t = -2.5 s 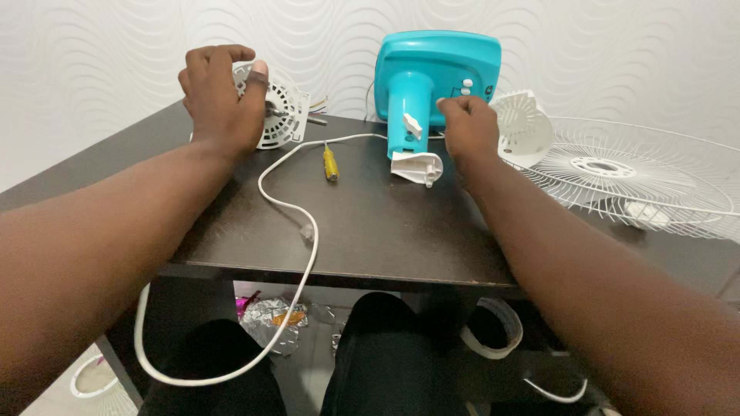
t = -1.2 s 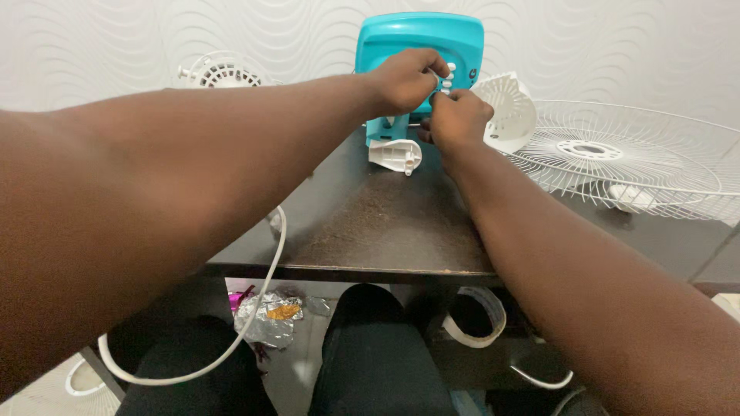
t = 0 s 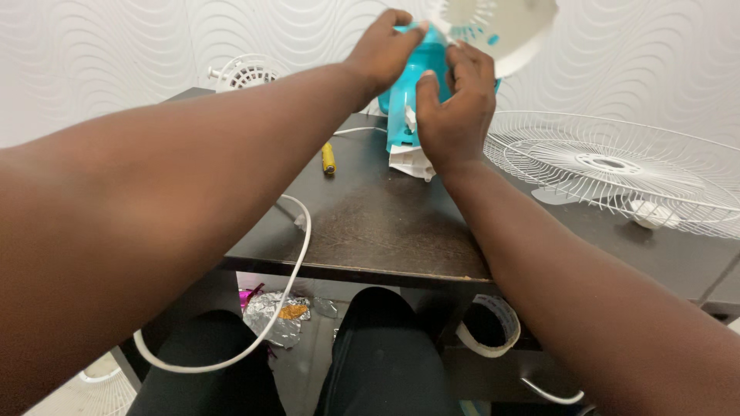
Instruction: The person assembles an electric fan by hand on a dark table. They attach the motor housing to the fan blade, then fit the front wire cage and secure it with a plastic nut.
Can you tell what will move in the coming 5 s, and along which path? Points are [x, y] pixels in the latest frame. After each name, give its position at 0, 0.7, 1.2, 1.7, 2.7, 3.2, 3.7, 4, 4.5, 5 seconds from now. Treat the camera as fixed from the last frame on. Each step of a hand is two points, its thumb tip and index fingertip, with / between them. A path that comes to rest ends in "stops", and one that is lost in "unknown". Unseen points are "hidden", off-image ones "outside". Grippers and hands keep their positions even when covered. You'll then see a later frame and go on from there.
white vented motor cover: [495, 30] [356, 18] [310, 14] [297, 25] [230, 24] [190, 20] [179, 25] [177, 29] stops
left hand: [421, 29]/[408, 24] outside/[299, 4] [200, 0]/[202, 21] [200, 17]/[204, 31] [199, 6]/[195, 10] [170, 28]/outside [165, 51]/[138, 20] [173, 57]/[119, 35] [182, 74]/[118, 2] [177, 71]/[133, 12]
right hand: [430, 76]/[448, 48] [348, 89]/[353, 70] [312, 52]/[324, 58] [311, 69]/[317, 71] [273, 59]/[280, 62] [266, 69]/[283, 62] [254, 78]/[278, 71] [254, 83]/[277, 69] [255, 85]/[280, 69] [251, 102]/[278, 56]

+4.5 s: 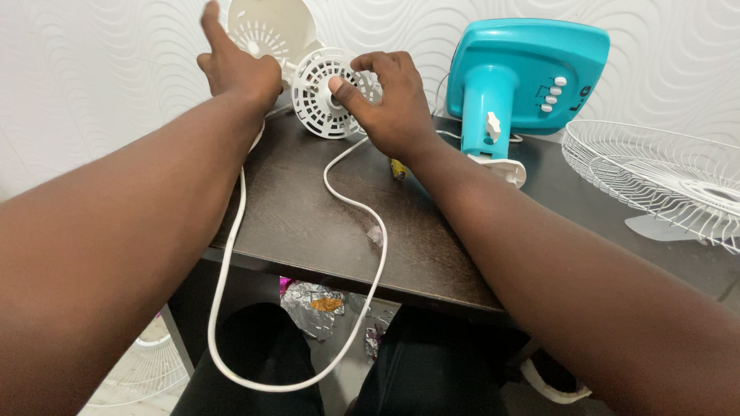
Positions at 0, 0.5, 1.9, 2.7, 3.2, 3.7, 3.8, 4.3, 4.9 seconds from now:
white vented motor cover: [272, 31] [270, 34] [261, 40] [269, 45] [275, 49] [282, 38] [281, 40] [296, 44] [301, 34]
fan motor with white round faceplate: [333, 94] [333, 94] [326, 96] [325, 98] [337, 80] [348, 69] [352, 70] [353, 60] [333, 78]
left hand: [261, 75]/[211, 7] [257, 72]/[223, 16] [269, 84]/[214, 29] [252, 79]/[215, 24] [278, 82]/[244, 37] [276, 83]/[244, 51] [274, 82]/[244, 55] [305, 83]/[275, 49] [267, 22]/[290, 69]
right hand: [334, 88]/[356, 71] [330, 105]/[356, 58] [319, 132]/[358, 59] [316, 111]/[364, 73] [335, 72]/[371, 73] [351, 56]/[381, 67] [358, 55]/[381, 70] [357, 56]/[396, 59] [324, 89]/[376, 55]

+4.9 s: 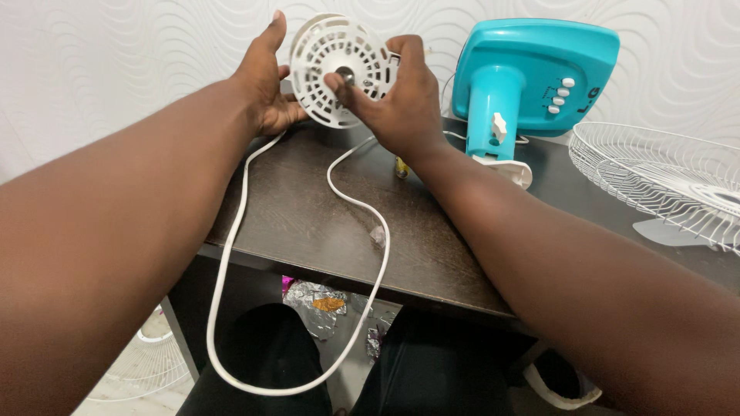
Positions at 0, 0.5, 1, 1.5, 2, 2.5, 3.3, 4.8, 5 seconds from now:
white vented motor cover: [308, 30] [316, 22] [312, 20] [312, 16] [315, 17] [308, 16] [296, 13] [313, 36] [315, 33]
fan motor with white round faceplate: [342, 74] [336, 79] [333, 75] [326, 73] [329, 76] [333, 77] [317, 64] [349, 95] [353, 91]
left hand: [274, 18]/[296, 65] [307, 14]/[354, 58] [297, 24]/[347, 48] [290, 18]/[348, 37] [296, 20]/[348, 41] [314, 21]/[369, 49] [289, 20]/[346, 33] [304, 14]/[330, 37] [293, 9]/[323, 38]
right hand: [331, 86]/[384, 53] [322, 96]/[372, 53] [319, 97]/[366, 42] [395, 44]/[397, 26] [399, 66]/[390, 68] [417, 81]/[409, 72] [420, 33]/[419, 53] [385, 47]/[352, 70] [393, 53]/[354, 73]

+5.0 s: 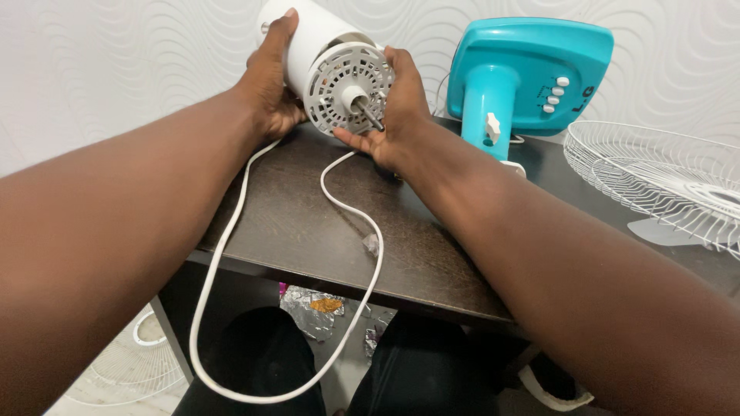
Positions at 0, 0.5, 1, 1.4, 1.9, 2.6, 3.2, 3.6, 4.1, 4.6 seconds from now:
white vented motor cover: [312, 32] [321, 31] [323, 30] [327, 27] [322, 29] [295, 16] [296, 19] [300, 18] [319, 29] [324, 34]
fan motor with white round faceplate: [350, 90] [361, 83] [360, 87] [359, 85] [359, 82] [336, 57] [331, 64] [332, 70] [338, 82] [346, 89]
left hand: [291, 8]/[321, 37] [315, 21]/[273, 45] [318, 24]/[273, 42] [312, 19]/[338, 45] [308, 18]/[328, 54] [277, 12]/[350, 46] [275, 13]/[346, 45] [260, 9]/[343, 40] [300, 15]/[350, 67] [307, 18]/[313, 55]
right hand: [390, 53]/[351, 73] [407, 52]/[361, 80] [402, 51]/[354, 80] [400, 45]/[361, 76] [402, 38]/[357, 72] [356, 32]/[357, 76] [350, 56]/[382, 60] [345, 56]/[379, 58] [356, 68]/[394, 55] [360, 80]/[384, 47]

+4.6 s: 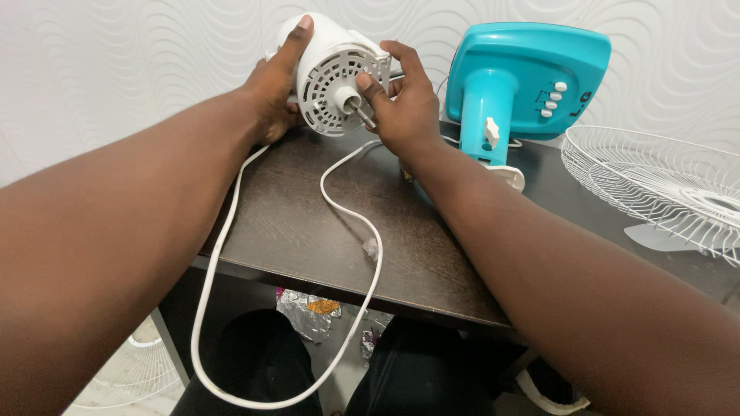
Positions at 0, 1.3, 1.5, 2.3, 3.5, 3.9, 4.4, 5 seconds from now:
white vented motor cover: [321, 35] [339, 50] [331, 53] [330, 52] [338, 48] [317, 37] [306, 28] [306, 27]
left hand: [304, 19]/[310, 56] [337, 72]/[331, 44] [338, 68]/[329, 47] [319, 53]/[316, 63] [321, 60]/[301, 83] [303, 22]/[330, 69] [303, 26]/[320, 63] [306, 30]/[329, 68]
right hand: [357, 81]/[381, 48] [372, 86]/[376, 58] [371, 87]/[377, 61] [342, 70]/[362, 118] [355, 80]/[352, 113] [326, 100]/[333, 126] [323, 97]/[338, 125] [324, 96]/[340, 125]

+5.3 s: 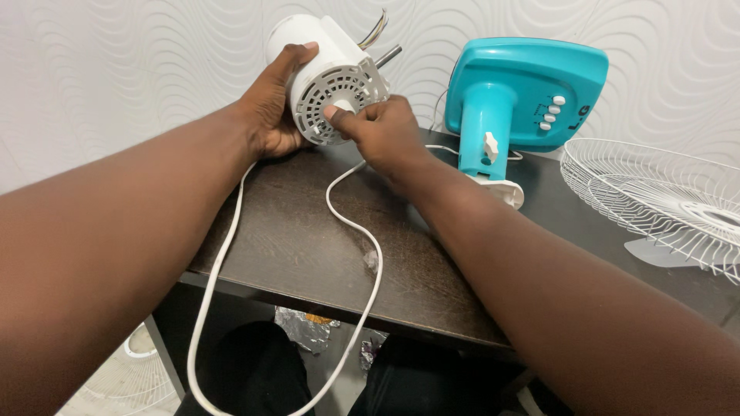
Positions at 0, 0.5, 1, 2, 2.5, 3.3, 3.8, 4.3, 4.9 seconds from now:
white vented motor cover: [312, 42] [312, 34] [311, 33] [327, 28] [315, 24] [323, 34] [330, 31] stops
fan motor with white round faceplate: [338, 104] [325, 91] [320, 90] [311, 87] [309, 82] [315, 91] [311, 91] [311, 88] [320, 91]
left hand: [311, 44]/[336, 80] [294, 33]/[346, 68] [282, 30]/[347, 62] [265, 40]/[340, 56] [264, 35]/[338, 52] [280, 41]/[345, 65] [299, 41]/[352, 65] [292, 39]/[351, 64] [296, 33]/[352, 76]
right hand: [325, 113]/[345, 140] [357, 87]/[369, 95] [357, 87]/[373, 66] [354, 78]/[361, 70] [349, 87]/[360, 46] [362, 87]/[375, 53] [356, 85]/[355, 63] [358, 78]/[359, 65] [366, 76]/[362, 73]

